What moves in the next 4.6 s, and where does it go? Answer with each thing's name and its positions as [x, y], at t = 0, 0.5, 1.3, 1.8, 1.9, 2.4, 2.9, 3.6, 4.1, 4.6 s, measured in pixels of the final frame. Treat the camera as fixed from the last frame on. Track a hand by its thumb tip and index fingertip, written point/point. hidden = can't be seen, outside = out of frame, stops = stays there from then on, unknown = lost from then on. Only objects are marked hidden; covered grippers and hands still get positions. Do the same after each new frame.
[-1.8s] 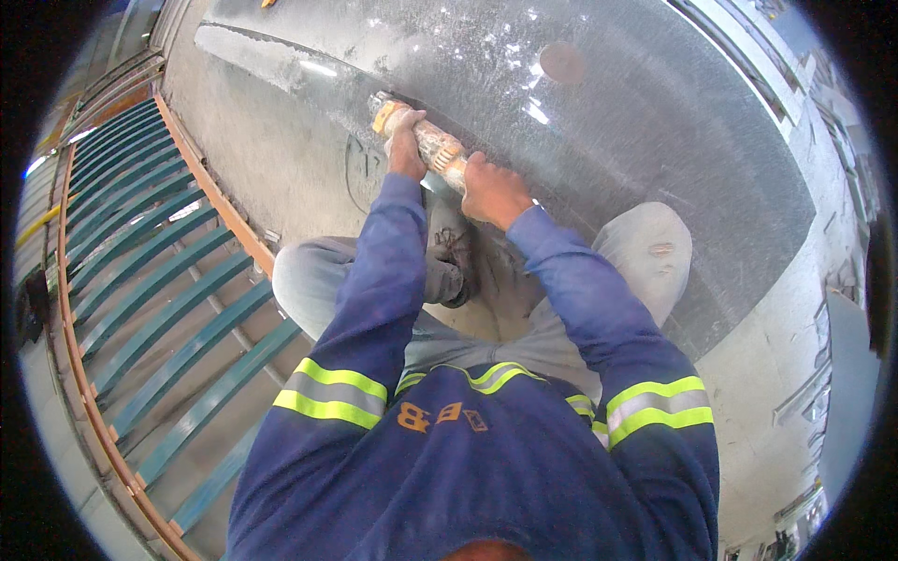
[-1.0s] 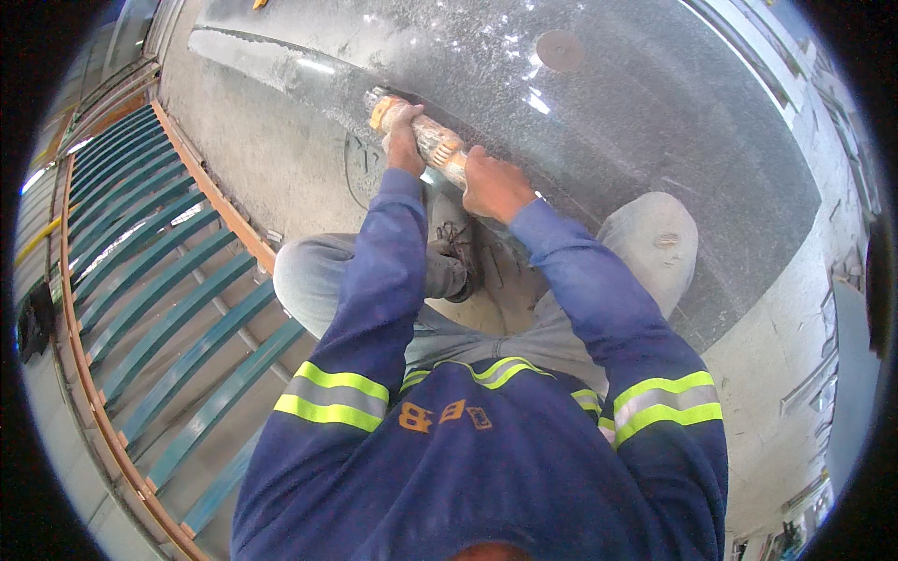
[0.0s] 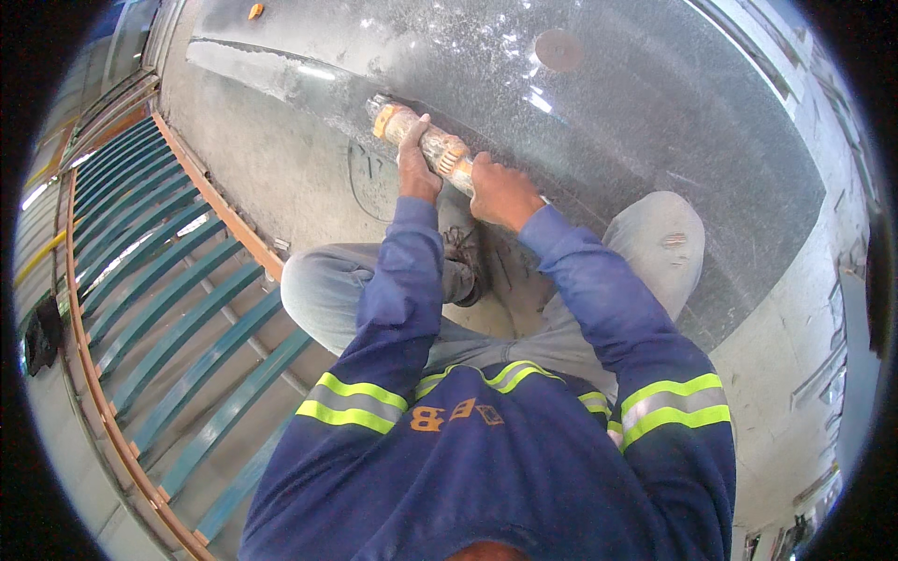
right hand: [482, 194]/[488, 172] [468, 182]/[475, 161] [469, 188]/[477, 163] [481, 199]/[489, 173] [481, 198]/[489, 172] [472, 188]/[478, 164] [481, 196]/[488, 172] [486, 190]/[491, 171] [482, 183]/[487, 163] [485, 197]/[491, 173]

